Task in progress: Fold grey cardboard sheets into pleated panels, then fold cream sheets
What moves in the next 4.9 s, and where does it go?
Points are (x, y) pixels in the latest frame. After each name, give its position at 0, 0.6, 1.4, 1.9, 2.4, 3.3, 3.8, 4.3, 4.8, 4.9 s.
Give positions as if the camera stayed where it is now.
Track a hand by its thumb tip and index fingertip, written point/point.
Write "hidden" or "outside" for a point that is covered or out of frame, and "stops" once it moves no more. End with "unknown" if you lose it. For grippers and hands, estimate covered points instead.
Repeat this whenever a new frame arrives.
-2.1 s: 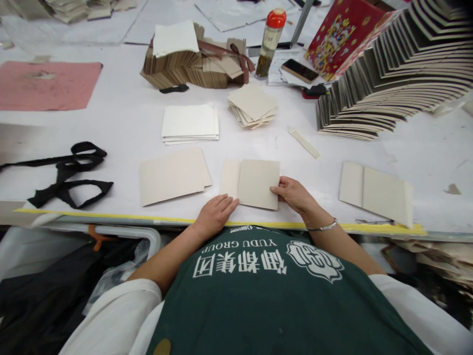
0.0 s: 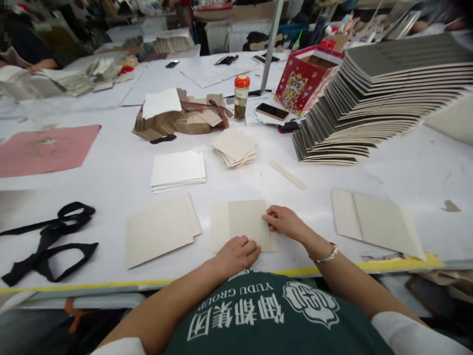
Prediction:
left hand: (255, 259)/(258, 249) (243, 251)/(247, 243) (243, 242)/(245, 240) (241, 239)/(245, 238) (243, 240)/(245, 238) (249, 247)/(248, 237) (253, 250)/(249, 239) (253, 251)/(249, 230) (246, 253)/(241, 234) (243, 252)/(239, 236)
right hand: (264, 218)/(268, 221) (263, 216)/(268, 222) (265, 218)/(267, 223) (263, 215)/(267, 220) (264, 213)/(266, 216) (262, 223)/(268, 225) (263, 239)/(268, 237) (255, 229)/(255, 225) (260, 231)/(257, 226) (259, 231)/(255, 226)

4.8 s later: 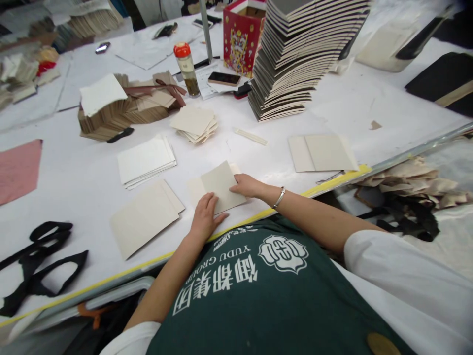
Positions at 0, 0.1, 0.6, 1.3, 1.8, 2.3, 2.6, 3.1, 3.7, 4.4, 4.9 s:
left hand: (226, 212)/(219, 199) (224, 213)/(217, 201) (222, 213)/(216, 203) (228, 213)/(217, 205) (231, 209)/(220, 206) (226, 213)/(219, 204) (214, 217)/(213, 210) (215, 219)/(215, 211) (215, 216)/(214, 211) stops
right hand: (232, 191)/(230, 188) (232, 191)/(229, 188) (228, 196)/(227, 192) (243, 196)/(247, 195) (244, 194)/(245, 196) (240, 199)/(240, 199) (228, 199)/(227, 199) (223, 207)/(219, 202) (230, 202)/(231, 199) (234, 198)/(241, 194) (238, 195)/(243, 195)

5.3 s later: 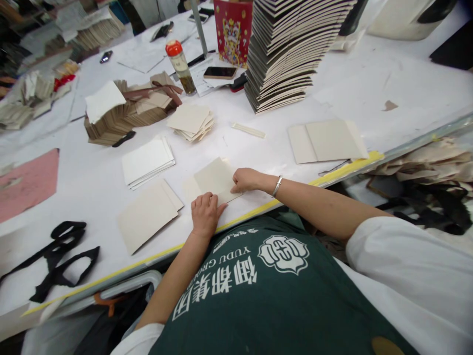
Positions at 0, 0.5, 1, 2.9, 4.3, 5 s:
grey cardboard square: (217, 182) (217, 184) (216, 185) (210, 187) (232, 191) (233, 199)
cream backing sheet: (212, 184) (212, 184) (212, 184) (207, 191) (229, 195) (231, 202)
left hand: (225, 204)/(218, 200) (231, 203)/(235, 199) (230, 204)/(234, 201) (208, 187)/(196, 177) (196, 186)/(189, 173) (214, 196)/(205, 193)
right hand: (234, 191)/(239, 189) (230, 183)/(238, 186) (227, 176)/(231, 179) (217, 187)/(205, 177) (231, 168)/(233, 163) (222, 191)/(219, 175)

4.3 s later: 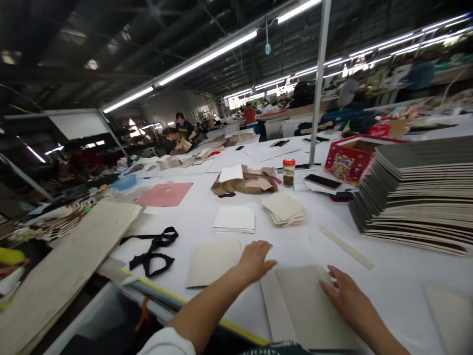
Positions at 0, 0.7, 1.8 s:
grey cardboard square: (314, 304) (310, 315) outside
cream backing sheet: (308, 305) (305, 316) outside
left hand: (276, 266)/(273, 249) (287, 291)/(278, 278) (283, 275)/(276, 261)
right hand: (324, 277)/(325, 271) (297, 291)/(299, 270) outside

